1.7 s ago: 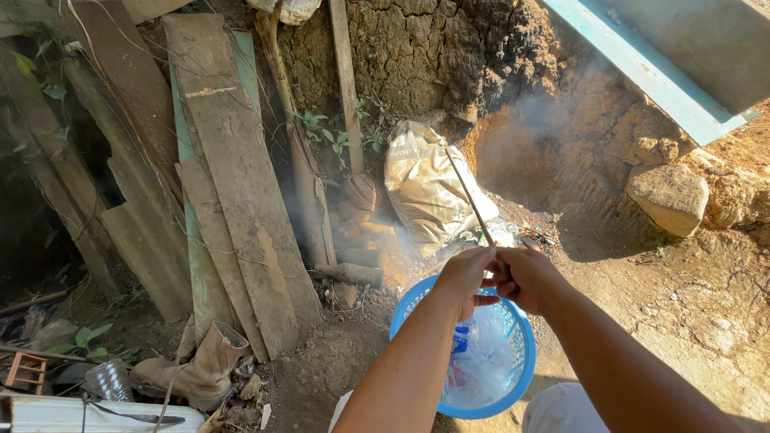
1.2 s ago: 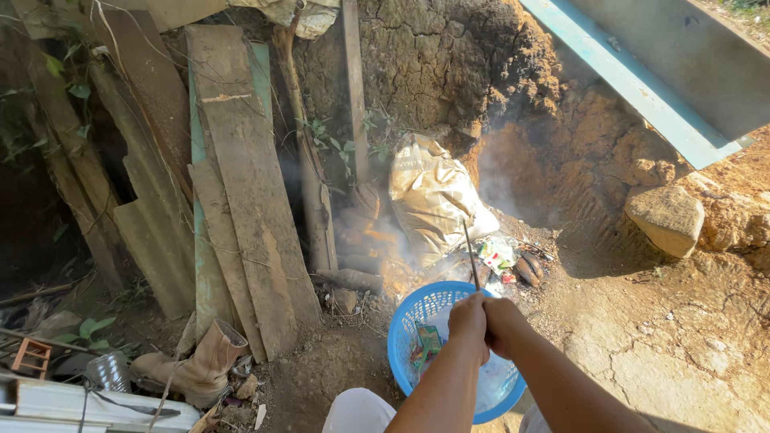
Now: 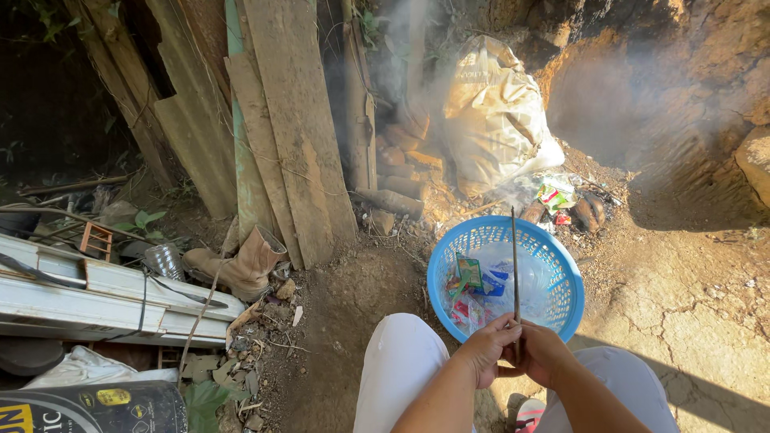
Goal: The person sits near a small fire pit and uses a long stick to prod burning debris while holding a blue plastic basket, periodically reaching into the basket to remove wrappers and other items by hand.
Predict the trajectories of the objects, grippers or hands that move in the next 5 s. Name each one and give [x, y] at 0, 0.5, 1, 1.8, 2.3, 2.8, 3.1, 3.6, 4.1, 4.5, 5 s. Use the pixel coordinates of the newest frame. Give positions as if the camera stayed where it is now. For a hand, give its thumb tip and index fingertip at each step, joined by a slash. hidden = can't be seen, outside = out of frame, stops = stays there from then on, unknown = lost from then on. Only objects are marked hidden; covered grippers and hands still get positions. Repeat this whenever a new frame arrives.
long thin stick: [515, 274] [513, 272] [510, 265] [519, 268] [538, 215] [613, 144] [646, 91] [566, 134] [551, 170] [573, 198] [561, 216]
left hand: [519, 328]/[521, 327] [517, 333]/[520, 329] [509, 330]/[511, 322] [534, 300]/[541, 303] [550, 265]/[549, 273] [635, 192]/[565, 187] [663, 157]/[611, 152] [596, 185]/[594, 195] [561, 221]/[569, 231] [594, 242]/[562, 245] [582, 254]/[572, 260]
right hand: [515, 326]/[503, 326] [515, 324]/[501, 330] [508, 317]/[493, 317] [522, 283]/[508, 282] [533, 256]/[518, 254] [589, 180]/[571, 174] [612, 145]/[598, 138] [575, 190]/[558, 192] [560, 229]/[544, 222] [571, 233]/[552, 246] [563, 253]/[549, 262]

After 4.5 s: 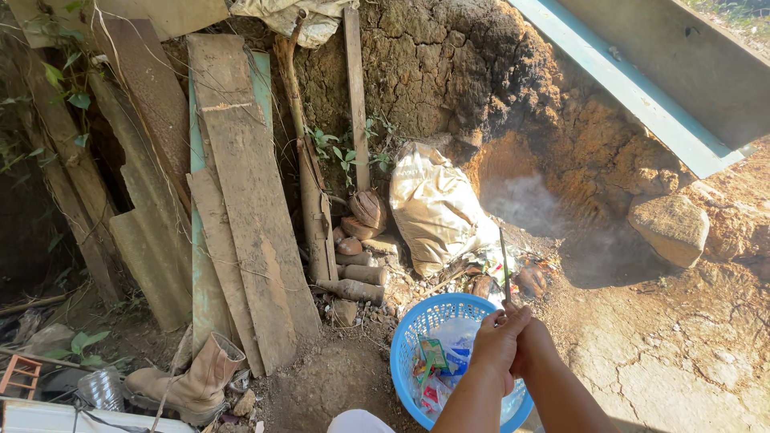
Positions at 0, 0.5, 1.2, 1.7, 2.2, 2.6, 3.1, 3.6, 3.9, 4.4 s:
long thin stick: [505, 271] [499, 286] [476, 287] [478, 296] [478, 307] [474, 325] [488, 294] [485, 279] [505, 257] [509, 220]
left hand: [526, 309]/[504, 312] [520, 320]/[515, 325] [507, 324]/[509, 327] [524, 330]/[502, 335] [518, 343]/[498, 350] [508, 359]/[496, 364] [516, 345]/[505, 354] [499, 338]/[513, 350] [491, 322]/[504, 328] [526, 265]/[532, 266]
right hand: [511, 301]/[498, 314] [508, 320]/[498, 329] [496, 321]/[491, 339] [494, 330]/[483, 335] [493, 344]/[480, 346] [483, 358]/[476, 371] [497, 343]/[486, 347] [509, 329]/[490, 329] [524, 314]/[515, 309] [524, 277]/[524, 260]

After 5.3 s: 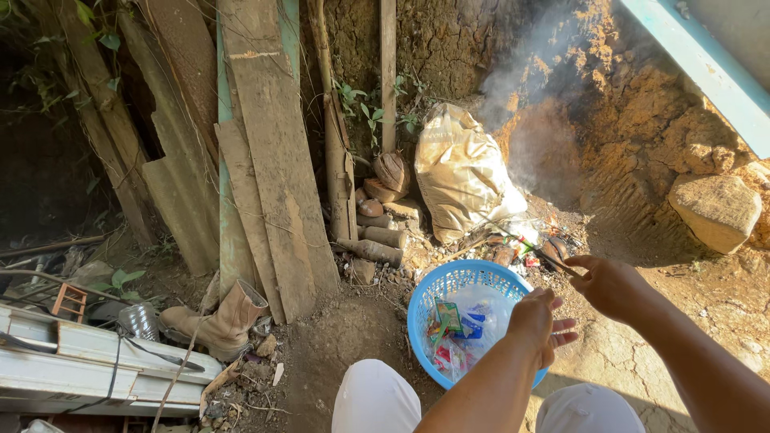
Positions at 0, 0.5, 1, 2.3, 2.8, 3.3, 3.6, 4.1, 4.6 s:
long thin stick: [529, 247] [543, 211] [525, 218] [552, 245] [554, 248] [559, 241] [558, 242] [552, 235] [547, 242]
left hand: [548, 292]/[544, 288] [547, 285]/[554, 284] [543, 291]/[547, 287] [551, 311]/[553, 301] [552, 315]/[553, 305] [567, 310]/[557, 304] [572, 295]/[574, 305] [577, 288]/[565, 299] [556, 293]/[562, 300]
right hand: [570, 280]/[568, 267] [563, 274]/[558, 278] [557, 279]/[559, 286] [555, 306]/[550, 303] [556, 308]/[550, 304] [569, 300]/[554, 295] [570, 294]/[561, 283] [562, 281]/[556, 274] [561, 282]/[548, 281]

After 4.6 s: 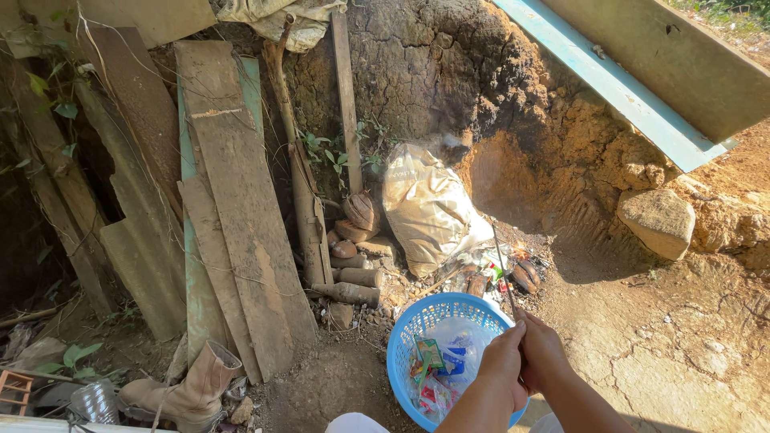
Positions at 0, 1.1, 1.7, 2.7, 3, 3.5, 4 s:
long thin stick: [504, 273] [504, 285] [504, 287] [493, 280] [488, 275] [486, 283] [478, 284]
left hand: [517, 323]/[525, 328] [510, 338]/[525, 343] [503, 336]/[524, 348] [499, 329]/[525, 338] [496, 325]/[520, 333] [494, 329]/[516, 339] [488, 330]/[510, 341]
right hand: [521, 311]/[510, 311] [520, 328]/[510, 320] [518, 334]/[509, 321] [512, 323]/[507, 316] [509, 321]/[502, 315] [509, 327]/[497, 320] [501, 329]/[492, 322]

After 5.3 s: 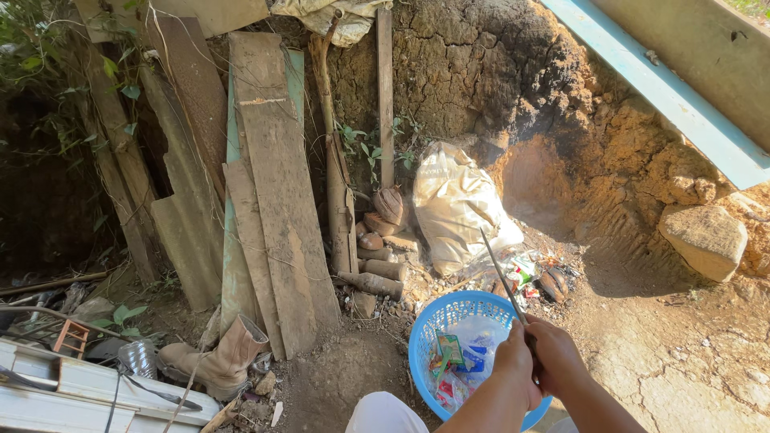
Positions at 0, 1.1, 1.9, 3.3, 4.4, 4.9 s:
long thin stick: [503, 279] [514, 288] [433, 232] [405, 212] [410, 224] [447, 212]
brown coconut husk: [386, 210] [386, 210] [386, 210] [386, 210] [383, 206] [410, 194]
left hand: [514, 323]/[536, 336] [523, 338]/[538, 349] [448, 270]/[453, 268] [409, 228]/[410, 225] [418, 240]/[421, 244] [475, 250]/[472, 253]
right hand: [530, 326]/[518, 316] [535, 335]/[524, 327] [453, 266]/[449, 263] [416, 231]/[417, 227] [417, 235]/[419, 230] [471, 244]/[471, 236]

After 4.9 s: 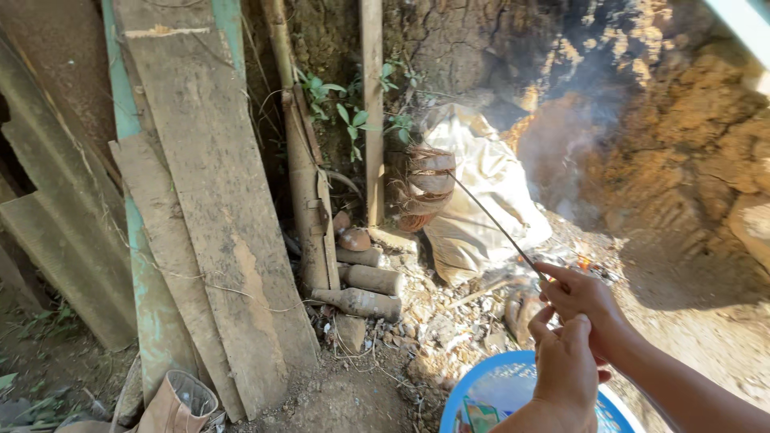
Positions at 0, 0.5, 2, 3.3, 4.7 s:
long thin stick: [497, 225] [668, 347] [647, 301] [695, 310] [685, 309]
brown coconut husk: [426, 186] [576, 301] [602, 319] [665, 330] [654, 313]
left hand: [581, 319]/[555, 309] outside [725, 355]/[701, 353] [723, 356]/[718, 365] [705, 379]/[711, 380]
right hand: [544, 286]/[539, 267] [737, 427]/[721, 407] [717, 322]/[717, 331] [769, 298]/outside [726, 335]/[726, 345]

